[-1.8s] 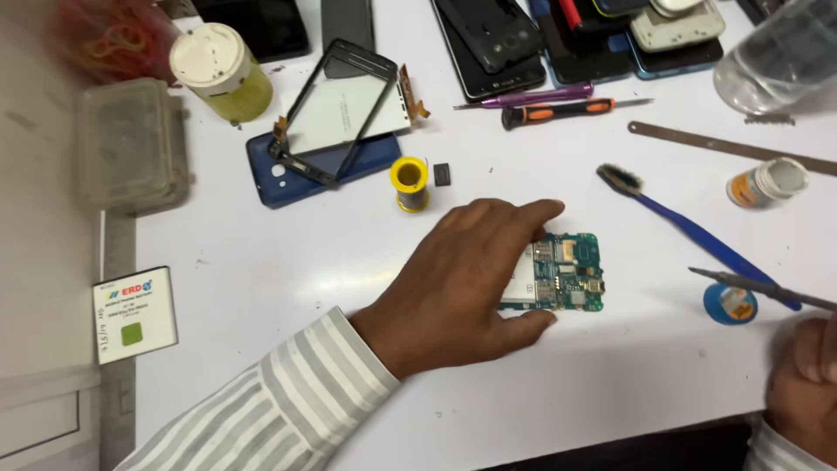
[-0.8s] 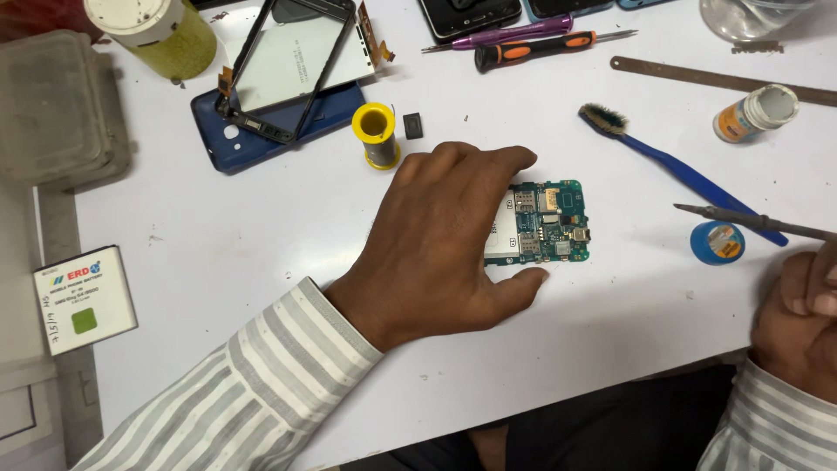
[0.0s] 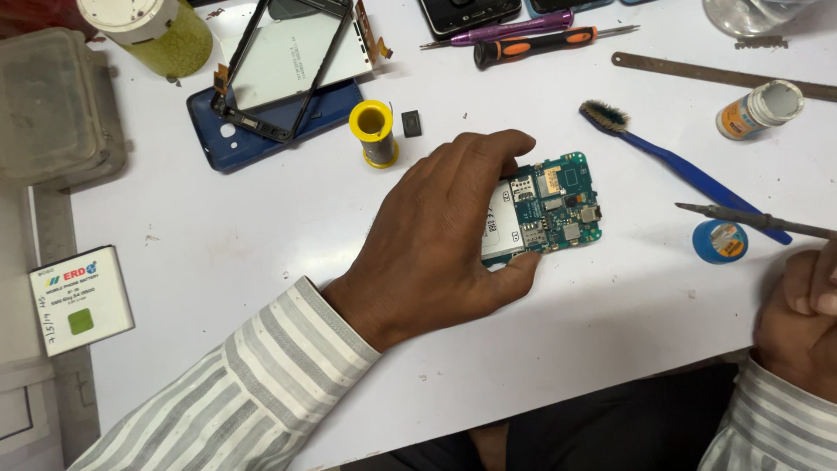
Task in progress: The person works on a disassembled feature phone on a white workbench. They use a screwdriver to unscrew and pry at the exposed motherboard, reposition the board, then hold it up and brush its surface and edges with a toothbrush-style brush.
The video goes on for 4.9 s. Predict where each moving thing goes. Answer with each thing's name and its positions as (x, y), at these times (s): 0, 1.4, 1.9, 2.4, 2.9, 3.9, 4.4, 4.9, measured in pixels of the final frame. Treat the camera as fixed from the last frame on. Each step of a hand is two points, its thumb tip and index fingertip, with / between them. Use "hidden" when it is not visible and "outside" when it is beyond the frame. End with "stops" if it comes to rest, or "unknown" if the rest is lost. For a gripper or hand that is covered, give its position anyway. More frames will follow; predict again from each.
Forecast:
green phone motherboard: (518, 213) (527, 203) (536, 208) (515, 187) (519, 212) (513, 208) (485, 198) (485, 198)
soldering iron with yellow and blue handle: (804, 229) (796, 229) (797, 228) (811, 233) (810, 233) (785, 210) (760, 201) (776, 205)
left hand: (527, 257)/(524, 146) (536, 255)/(530, 150) (540, 257)/(519, 143) (478, 151)/(535, 141) (481, 158)/(565, 170) (540, 238)/(528, 163) outside outside
right hand: outside outside/(836, 300) outside/(836, 299) outside outside (817, 243)/(813, 272) (779, 231)/(776, 257) (770, 219)/(770, 248)

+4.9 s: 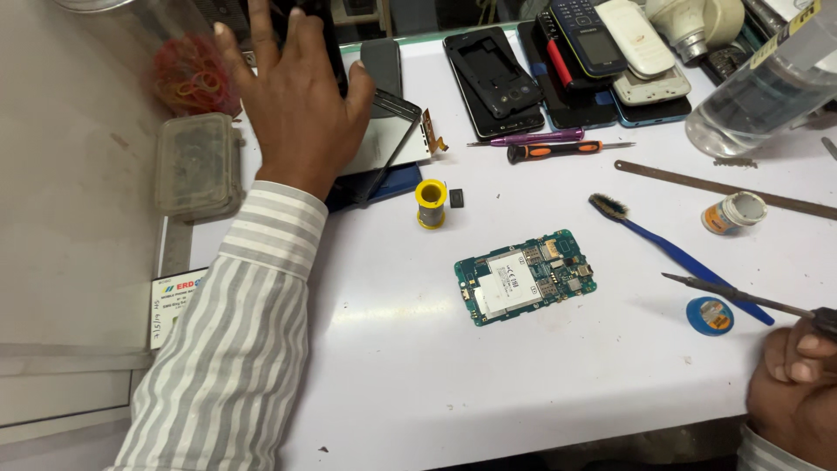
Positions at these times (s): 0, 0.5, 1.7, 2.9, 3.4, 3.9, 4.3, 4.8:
green phone motherboard: (524, 277) (524, 277) (537, 296) (534, 297) (543, 304) (546, 311) (545, 304) (545, 304)
soldering iron with yellow and blue handle: (817, 318) (807, 318) (812, 333) (811, 334) (817, 334) (819, 331) outside outside
left hand: (349, 70)/(312, 29) (457, 163)/(445, 137) (540, 337)/(536, 244) (535, 337)/(547, 248) (543, 346)/(558, 247) (546, 350)/(570, 251) (542, 348)/(565, 249) (536, 340)/(561, 249)
right hand: (813, 332)/(817, 362) (804, 344)/(806, 371) (817, 353)/(809, 380) (813, 346)/(807, 376) (808, 358)/(810, 384) (822, 356)/(825, 381) outside outside

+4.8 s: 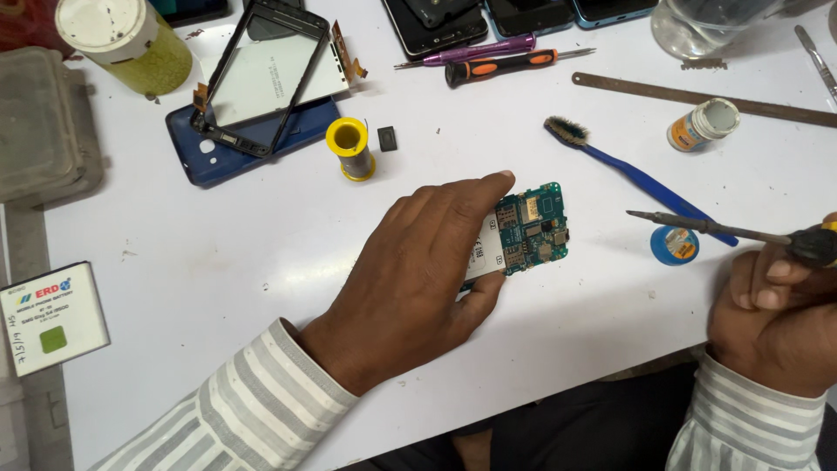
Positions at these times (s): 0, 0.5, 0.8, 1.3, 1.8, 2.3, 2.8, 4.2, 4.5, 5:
green phone motherboard: (496, 239) (492, 238) (495, 239) (471, 235) (495, 211) (494, 206) (443, 177) (475, 196) (475, 202) (425, 237)
soldering iron with yellow and blue handle: (806, 245) (806, 244) (808, 245) (805, 239) (807, 230) (804, 227) (801, 228) (804, 225) (806, 216) outside
left hand: (489, 278)/(507, 177) (492, 277)/(497, 170) (498, 281)/(498, 168) (488, 253)/(463, 200) (463, 212)/(483, 189) (460, 198)/(487, 176) (434, 179)/(499, 183) (435, 152)/(519, 201) (459, 185)/(508, 192) (422, 258)/(445, 214)
right hand: outside/(792, 270) outside/(794, 263) outside/(791, 268) outside/(798, 259) outside/(811, 236) (830, 226)/(785, 265) (818, 229)/(780, 273) outside/(787, 253) outside/(794, 234) outside

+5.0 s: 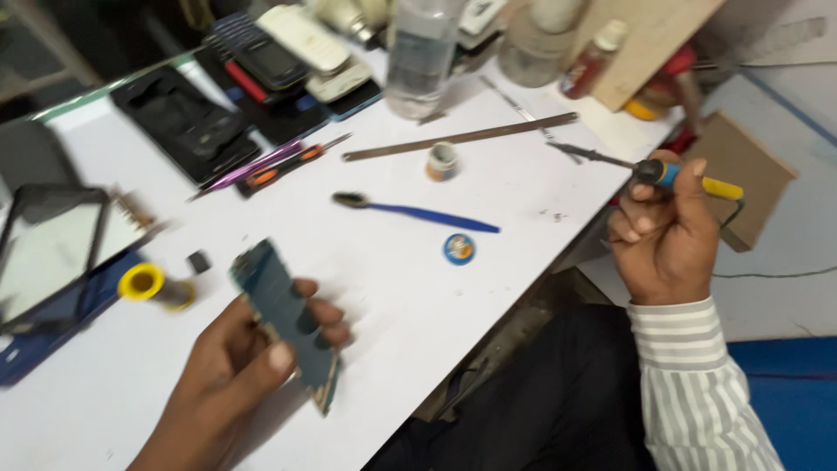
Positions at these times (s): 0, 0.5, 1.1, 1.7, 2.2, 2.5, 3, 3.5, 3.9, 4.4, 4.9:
green phone motherboard: (288, 324) (447, 294) (523, 271) (528, 280) (510, 282) (518, 273) (537, 293) (346, 340) (283, 350) (285, 354) (309, 344)
soldering iron with yellow and blue handle: (657, 173) outside outside outside outside outside outside hidden hidden hidden hidden
blue toothbrush: (416, 212) (416, 212) (416, 212) (416, 212) (416, 212) (416, 212) (416, 212) (416, 212) (416, 212) (404, 191) (472, 170)
left hand: (285, 346)/(304, 295) (454, 325)/(444, 268) (548, 302)/(525, 246) (554, 311)/(520, 253) (540, 303)/(501, 252) (544, 297)/(512, 242) (569, 326)/(533, 262) (378, 392)/(324, 311) (319, 387)/(243, 303) (334, 385)/(246, 298) (355, 368)/(272, 291)
right hand: (708, 166)/(661, 176) outside outside outside outside outside (750, 159)/(729, 158) (501, 270)/(492, 256) (369, 258)/(369, 243) (406, 198)/(408, 189) (466, 198)/(468, 183)

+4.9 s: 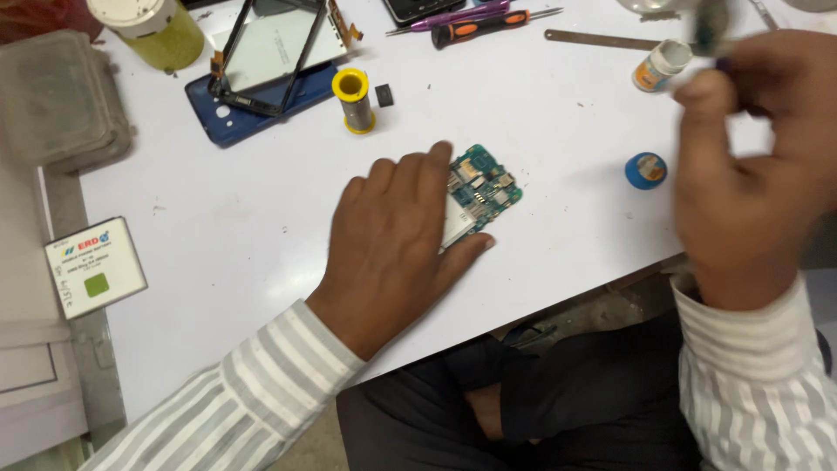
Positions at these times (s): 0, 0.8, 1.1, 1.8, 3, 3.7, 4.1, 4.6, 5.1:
green phone motherboard: (454, 209) (470, 197) (473, 198) (451, 208) (447, 196) (456, 178) stops
blue toothbrush: (726, 65) (592, 190) (594, 209) (587, 221) (576, 211) (576, 185) (588, 179) (580, 184) (564, 180)
left hand: (485, 250)/(442, 145) (476, 253)/(452, 164) (476, 252)/(453, 177) (458, 251)/(455, 172) (448, 234)/(459, 164) (466, 221)/(462, 153) stops
right hand: (694, 102)/(706, 84) (591, 202)/(585, 179) (602, 227)/(590, 200) (593, 237)/(583, 215) (610, 236)/(592, 225) (594, 197)/(585, 185) (601, 187)/(593, 177) (601, 190)/(593, 178) (589, 191)/(578, 176)

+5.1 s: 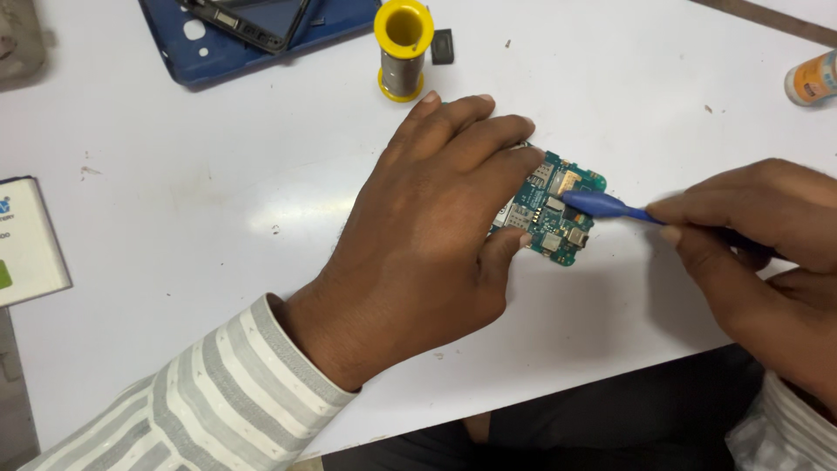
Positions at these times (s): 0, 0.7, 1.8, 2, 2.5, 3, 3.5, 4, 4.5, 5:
green phone motherboard: (515, 190) (510, 185) (508, 184) (507, 183) (505, 180) (505, 180) (509, 182) (505, 178) (512, 180) (539, 175)
blue toothbrush: (672, 222) (734, 137) stops
orange and black screwdriver: outside outside (821, 110) (745, 244) (715, 283) (711, 284) (708, 290) (699, 290) (734, 280) (796, 265)
left hand: (514, 240)/(539, 158) (512, 236)/(536, 159) (502, 234)/(535, 159) (492, 233)/(538, 165) (534, 256)/(541, 171) (535, 260)/(545, 174) (536, 260)/(544, 181) (533, 257)/(544, 177) (540, 264)/(552, 182) (539, 280)/(570, 217)
right hand: (678, 225)/(669, 202) (730, 60)/(737, 53) (754, 105)/(760, 97) (670, 222)/(701, 203) (622, 250)/(628, 222) (622, 255)/(626, 229) (622, 262)/(631, 242) (609, 253)/(622, 234) (623, 229)/(647, 214) (687, 200)/(702, 191)

